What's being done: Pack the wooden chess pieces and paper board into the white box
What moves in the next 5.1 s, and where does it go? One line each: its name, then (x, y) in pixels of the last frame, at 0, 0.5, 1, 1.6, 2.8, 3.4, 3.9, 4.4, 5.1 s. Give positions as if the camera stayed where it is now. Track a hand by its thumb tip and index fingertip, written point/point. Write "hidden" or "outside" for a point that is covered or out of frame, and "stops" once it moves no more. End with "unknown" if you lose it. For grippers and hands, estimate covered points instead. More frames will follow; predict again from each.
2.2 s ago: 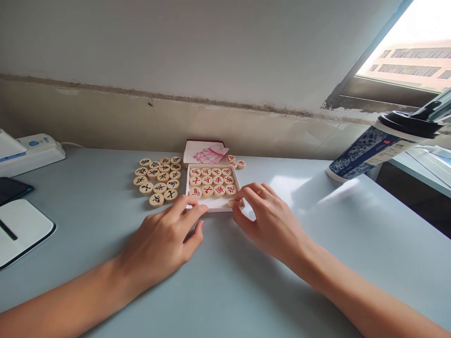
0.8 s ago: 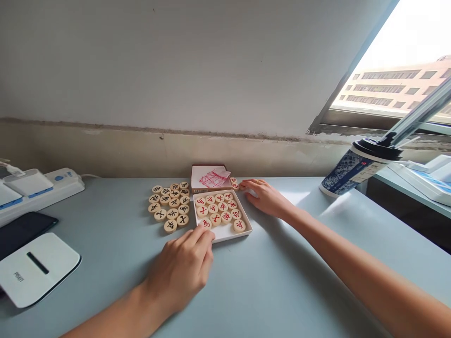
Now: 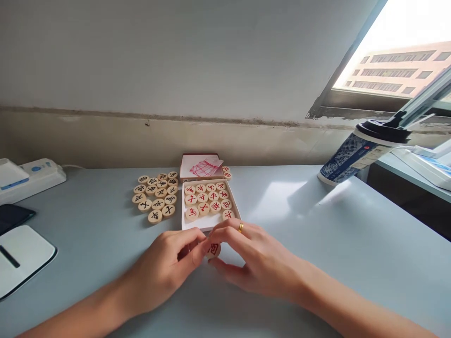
wooden chess piece with red character: (213, 250) (213, 239) (212, 237) (208, 236) (210, 235) (210, 235) (217, 225) (214, 221) (214, 219)
left hand: (208, 244)/(202, 262) (206, 239)/(203, 252) (210, 244)/(204, 256) (204, 239)/(192, 262) (210, 243)/(208, 242) (208, 243)/(207, 240) (200, 245)/(213, 225) (198, 241)/(206, 223) (200, 242)/(209, 220)
right hand: (213, 257)/(209, 247) (221, 246)/(217, 241) (216, 254)/(217, 246) (220, 243)/(214, 230) (219, 243)/(212, 236) (219, 250)/(209, 249) (228, 227)/(215, 230) (227, 227)/(216, 234) (218, 237)/(209, 229)

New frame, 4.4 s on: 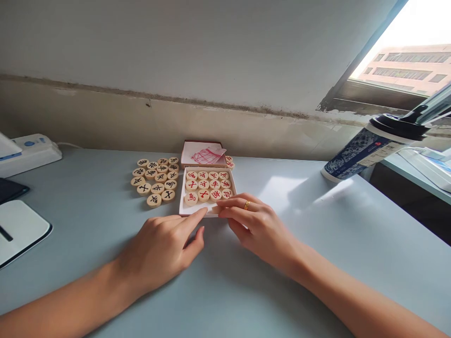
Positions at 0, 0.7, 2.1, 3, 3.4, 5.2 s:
right hand: (229, 215)/(218, 221) (220, 223)/(211, 216) (221, 222)/(215, 213) (224, 221)/(215, 214) (216, 241)/(216, 239) (213, 247)/(218, 246)

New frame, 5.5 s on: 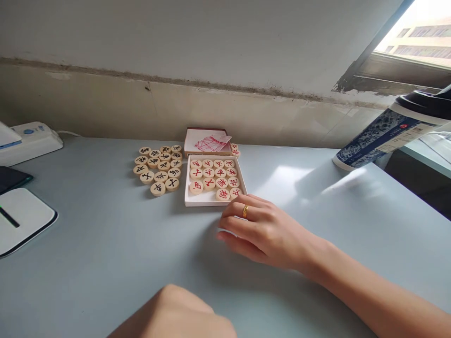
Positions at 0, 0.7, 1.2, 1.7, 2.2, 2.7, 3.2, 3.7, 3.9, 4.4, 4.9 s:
wooden chess piece with red character: (236, 153) (236, 153) (236, 153) (243, 161) (210, 222) (214, 217) (217, 216) (216, 207) (216, 210) (210, 215) (202, 193)
right hand: (220, 235)/(226, 234) (224, 229)/(227, 229) (251, 162)/(242, 153) (245, 160)/(245, 163) (213, 240)/(201, 222) (218, 220)/(210, 215) (226, 226)/(223, 221) (222, 215)/(222, 213) (224, 218)/(222, 213) (230, 213)/(219, 208) (238, 196)/(229, 191)

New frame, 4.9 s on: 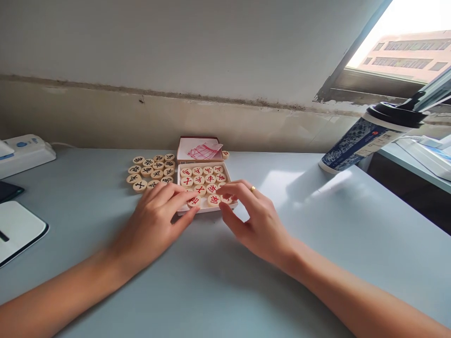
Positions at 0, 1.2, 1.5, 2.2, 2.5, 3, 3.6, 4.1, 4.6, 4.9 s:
wooden chess piece with red character: (193, 200) (203, 200) stops
wooden chess piece with red character: (225, 155) (225, 155) (225, 155) (225, 155) (226, 153) (234, 154) (208, 229) (209, 224) (208, 219) (209, 225)
left hand: (194, 205)/(197, 196) (194, 218)/(203, 207) (195, 220)/(207, 210) (201, 246)/(211, 252) (201, 248)/(208, 253) (203, 246)/(208, 256) (206, 221)/(190, 246) (201, 216)/(184, 248) (206, 221)/(198, 237) (202, 218)/(198, 236)

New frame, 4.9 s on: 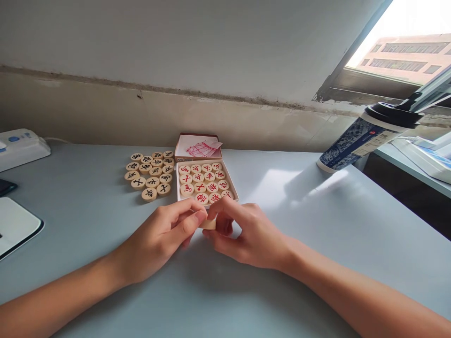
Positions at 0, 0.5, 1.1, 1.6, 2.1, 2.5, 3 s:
wooden chess piece with red character: (209, 223) (202, 225) (206, 227) (206, 218) (206, 218) (192, 199) (187, 199)
left hand: (202, 215)/(197, 234) (209, 229)/(204, 227) (212, 237)/(207, 221) (207, 221)/(216, 210) (209, 228)/(214, 227) (191, 208)/(201, 186) (188, 203)/(195, 203)
right hand: (212, 233)/(214, 228) (206, 237)/(217, 237) (203, 240)/(218, 238) (204, 226)/(222, 227) (206, 233)/(214, 230) (202, 235)/(214, 231) (202, 236)/(213, 233)

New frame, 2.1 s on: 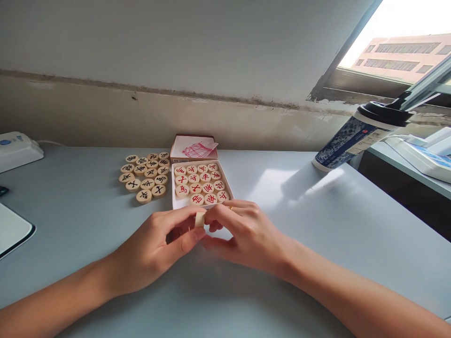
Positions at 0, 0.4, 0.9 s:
wooden chess piece with red character: (200, 220) (186, 202) (182, 202)
left hand: (203, 229)/(209, 229) (185, 209)/(195, 188) (183, 205)/(190, 204)

